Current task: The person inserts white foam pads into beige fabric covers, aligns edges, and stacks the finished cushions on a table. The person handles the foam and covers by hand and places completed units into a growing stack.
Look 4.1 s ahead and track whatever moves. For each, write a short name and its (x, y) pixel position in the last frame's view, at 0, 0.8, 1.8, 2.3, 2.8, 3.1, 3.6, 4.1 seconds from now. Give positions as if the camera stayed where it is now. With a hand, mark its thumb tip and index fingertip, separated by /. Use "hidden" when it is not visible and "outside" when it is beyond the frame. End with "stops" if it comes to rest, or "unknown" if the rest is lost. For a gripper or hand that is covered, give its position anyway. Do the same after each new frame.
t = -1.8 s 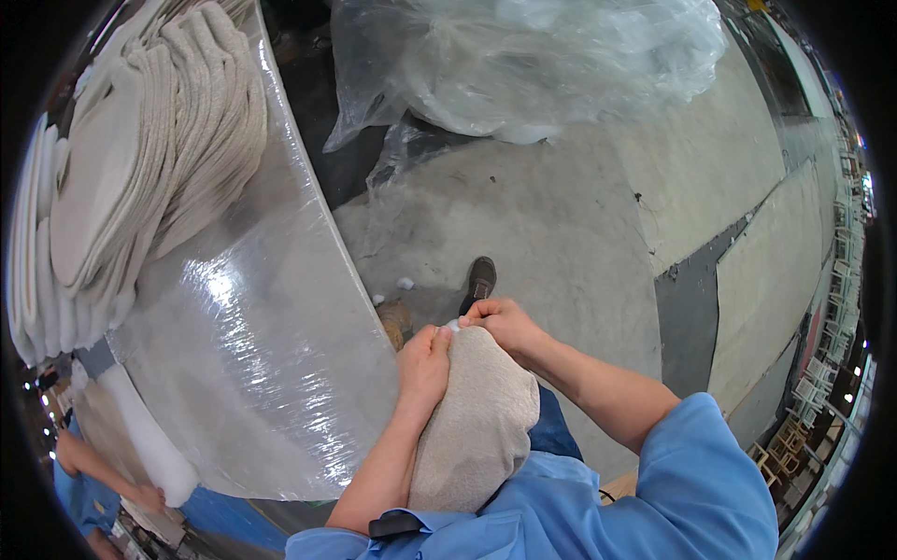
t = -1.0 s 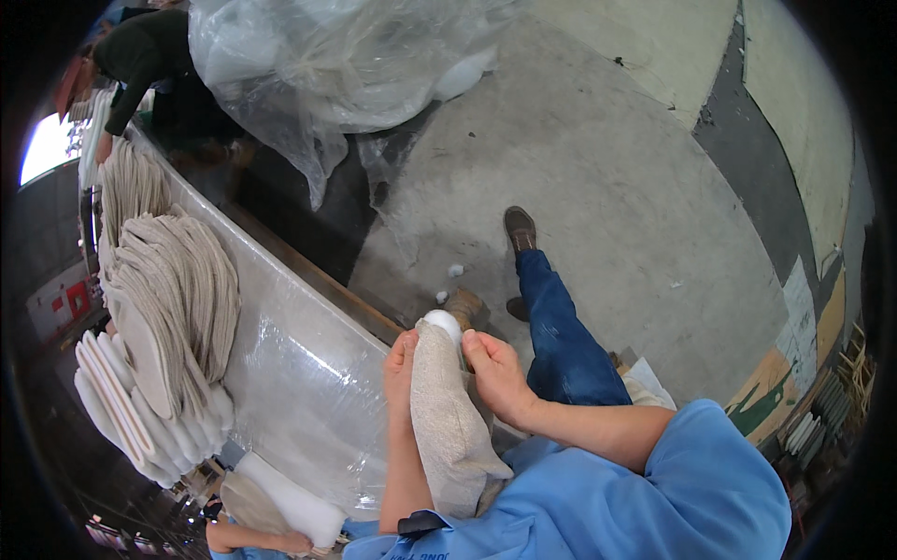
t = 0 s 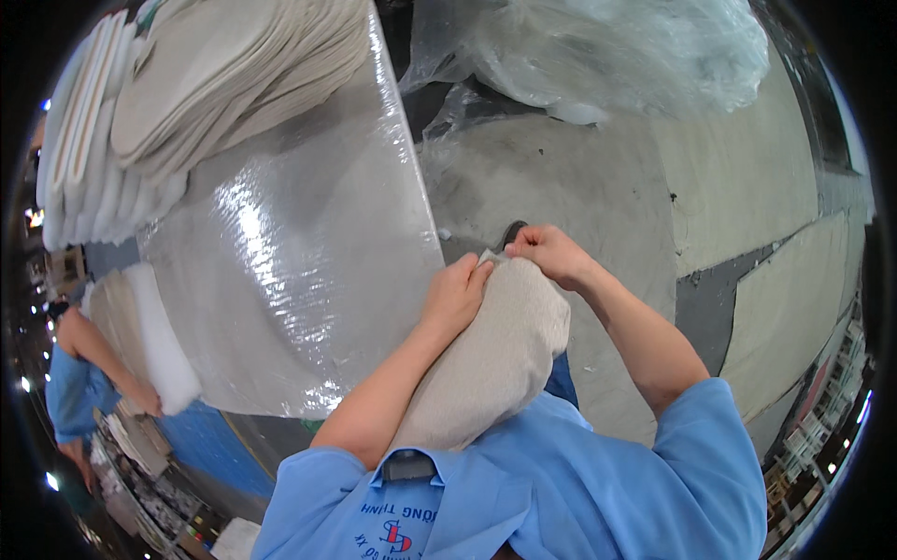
beige fabric cushion cover with white foam pad: (491, 357) (468, 351) (411, 402) (356, 313) (396, 352) (415, 373) (447, 375) (447, 368)
left hand: (487, 267)/(477, 277) (433, 309)/(424, 314) (331, 331)/(338, 332) (344, 338)/(353, 321) (373, 268)/(376, 265) (401, 303)/(399, 289) (497, 291)/(496, 295) (499, 297)/(484, 292)
right hand: (502, 249)/(513, 261) (515, 234)/(521, 248) (475, 398)/(404, 383) (403, 346)/(386, 300) (382, 441)/(398, 357) (424, 437)/(422, 404) (491, 326)/(493, 311) (494, 303)/(490, 304)

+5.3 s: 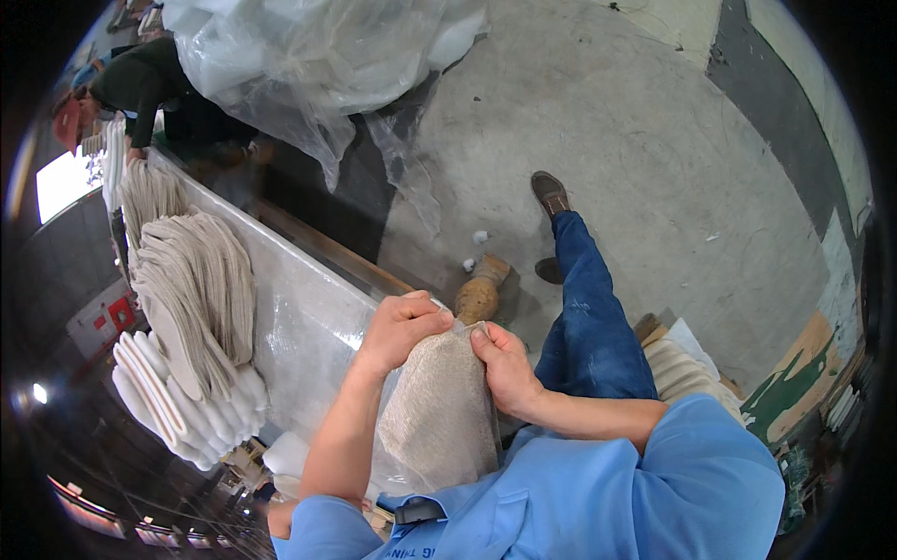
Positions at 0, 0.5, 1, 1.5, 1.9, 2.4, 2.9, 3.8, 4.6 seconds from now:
beige fabric cushion cover with white foam pad: (437, 412) (448, 406) (472, 393) (489, 387) (534, 388) (537, 380) (525, 373) (532, 378) (533, 401)
left hand: (450, 319)/(444, 330) (429, 311)/(436, 320) (437, 298)/(440, 300) (441, 290)/(447, 295) (511, 282)/(511, 287) (494, 281)/(498, 288) (469, 291)/(479, 292) (443, 319)/(443, 322) (464, 378)/(463, 381)
right hand: (474, 330)/(458, 338) (461, 312)/(445, 324) (469, 295)/(454, 316) (459, 274)/(454, 300) (530, 270)/(503, 291) (518, 259)/(514, 287) (486, 275)/(484, 299) (500, 280)/(502, 303) (496, 275)/(499, 294)

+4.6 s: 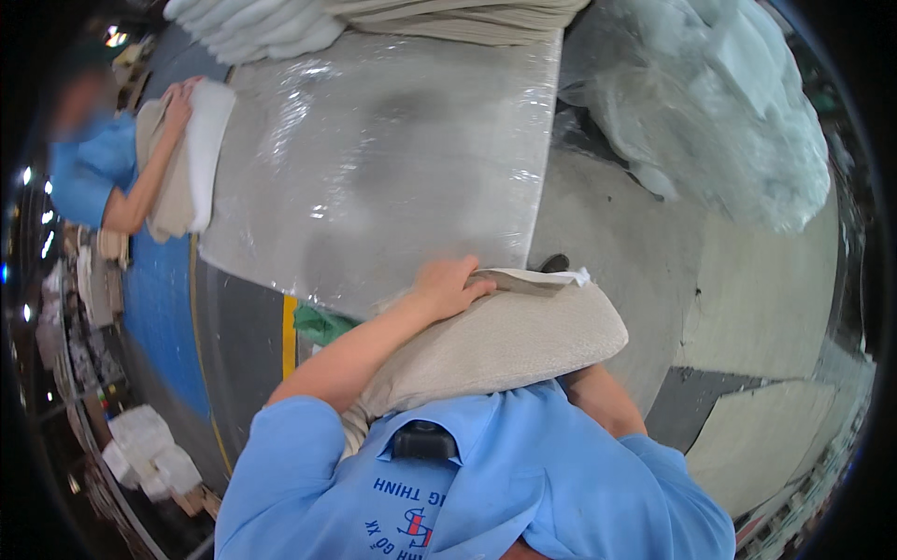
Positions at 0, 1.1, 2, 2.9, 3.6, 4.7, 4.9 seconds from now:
beige fabric cushion cover with white foam pad: (484, 343) (485, 307) (513, 299) (509, 314) (532, 323) (540, 309) (540, 314)
left hand: (483, 276)/(468, 275) (419, 354)/(423, 351) (543, 235)/(554, 244) (520, 239)/(510, 250) (556, 235)/(546, 242) (564, 247)/(552, 251) (569, 257)/(557, 264)
right hand: (576, 268)/(550, 272) (568, 266)/(568, 264) (473, 328)/(464, 300) (532, 279)/(519, 284) (551, 306)/(539, 307) (585, 242)/(587, 247) (586, 254)/(587, 263)

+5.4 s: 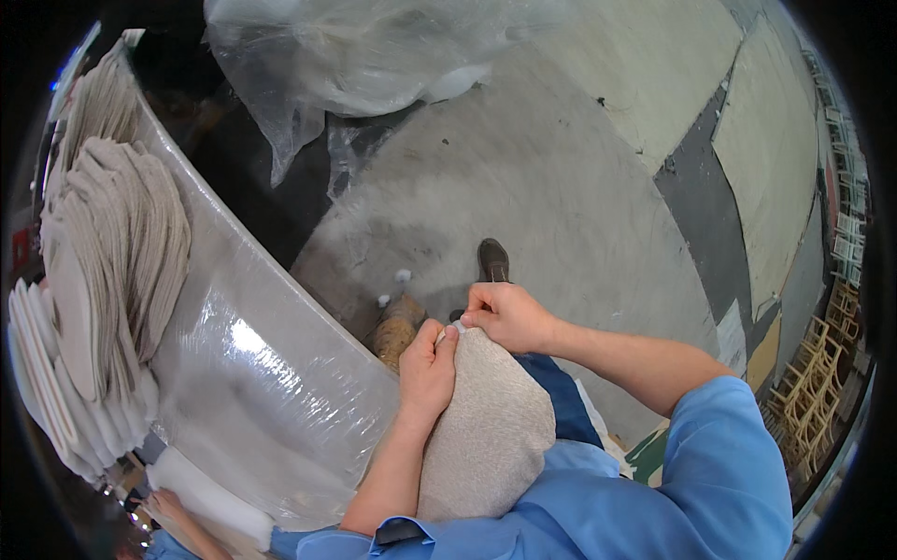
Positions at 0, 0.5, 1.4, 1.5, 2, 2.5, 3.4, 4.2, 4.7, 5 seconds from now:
beige fabric cushion cover with white foam pad: (484, 423) (454, 419) (462, 419) (460, 419) (487, 426) (449, 414) (491, 408) (477, 409) stops
left hand: (452, 327)/(444, 346) (435, 316)/(439, 335) (427, 317)/(432, 344) (428, 315)/(430, 342) (475, 315)/(464, 338) (444, 332)/(434, 346) (429, 359)/(421, 362) (427, 404)/(416, 406) (401, 429)/(399, 432) (393, 430)/(389, 430)
right hand: (463, 318)/(477, 320) (440, 316)/(449, 327) (435, 320)/(441, 332) (436, 325)/(438, 333) (483, 325)/(476, 338) (500, 338)/(475, 349) (516, 359)/(495, 353) (504, 331)/(484, 325) (507, 321)/(486, 316) (504, 317)/(484, 313)

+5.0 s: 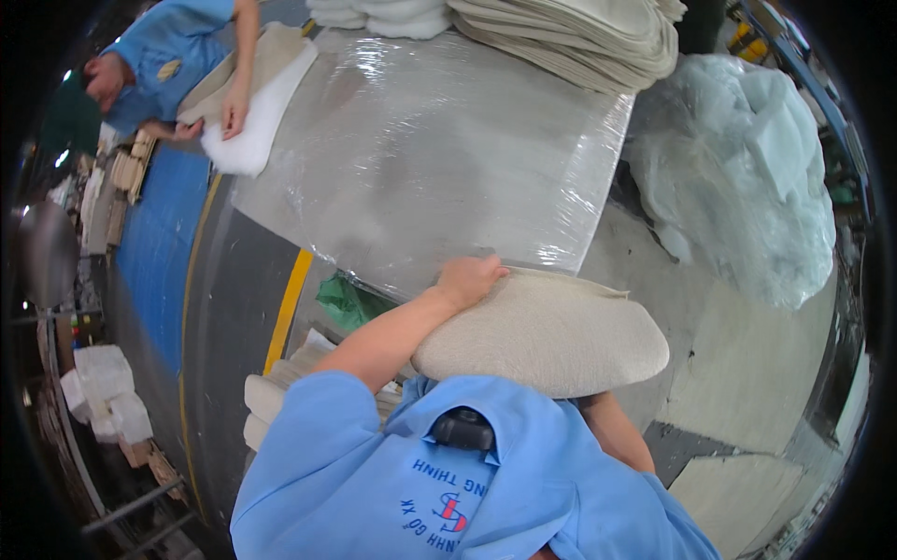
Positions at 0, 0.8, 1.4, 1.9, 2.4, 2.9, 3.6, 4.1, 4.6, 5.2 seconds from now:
beige fabric cushion cover with white foam pad: (540, 335) (550, 307) (585, 215) (537, 335) (536, 323) (557, 333) (552, 319) (534, 314) (536, 320) (550, 353)
left hand: (508, 275)/(492, 274) (475, 324)/(479, 300) (602, 162)/(605, 122) (590, 284)/(570, 299) (572, 289)/(566, 299) (619, 309)/(608, 310) (599, 325)/(596, 311) (595, 337)/(587, 325) (592, 342)/(590, 333) (596, 324)/(588, 324)
right hand: (614, 324)/(600, 313) (635, 311)/(629, 295) (582, 305)/(594, 265) (602, 331)/(613, 311) (604, 347)/(615, 333) (603, 326)/(601, 322) (601, 322)/(597, 311) (569, 318)/(558, 296) (577, 329)/(562, 309) (601, 329)/(583, 328)

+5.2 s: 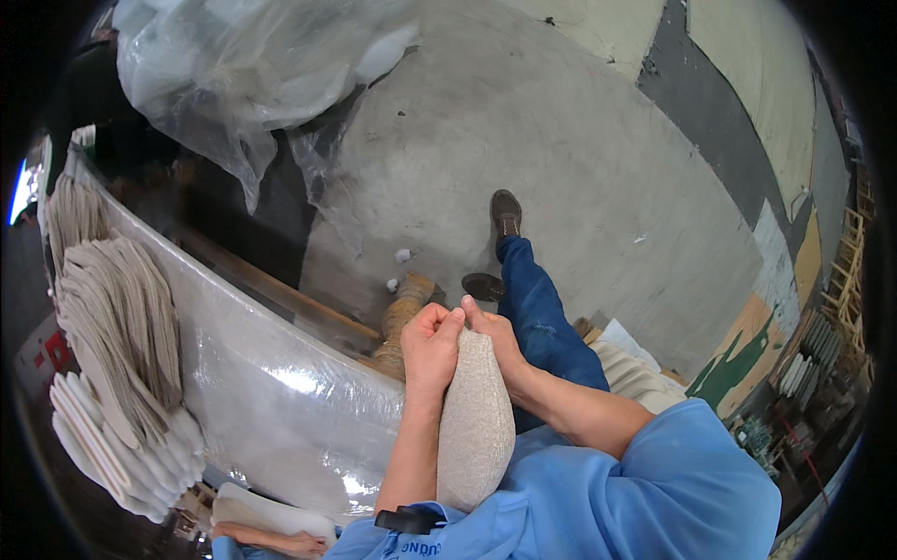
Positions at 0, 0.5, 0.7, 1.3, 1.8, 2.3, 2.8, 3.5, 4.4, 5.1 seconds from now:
beige fabric cushion cover with white foam pad: (475, 420) (479, 423) (480, 416) (489, 397) (491, 416) (493, 411) (474, 429) (472, 437) (450, 436) (454, 430)
left hand: (458, 309)/(455, 331) (448, 307)/(445, 326) (453, 303)/(447, 320) (461, 296)/(456, 311) (449, 284)/(455, 295) (413, 282)/(417, 273) (404, 296)/(404, 283) (409, 419)/(411, 412) (390, 428)/(388, 426) (385, 435)/(393, 439)
right hand: (469, 295)/(462, 328) (452, 304)/(445, 333) (469, 289)/(456, 324) (501, 272)/(492, 301) (495, 347)/(470, 381) (437, 302)/(466, 355) (493, 343)/(455, 367) (457, 276)/(484, 333) (380, 406)/(380, 387) (393, 382)/(396, 364)

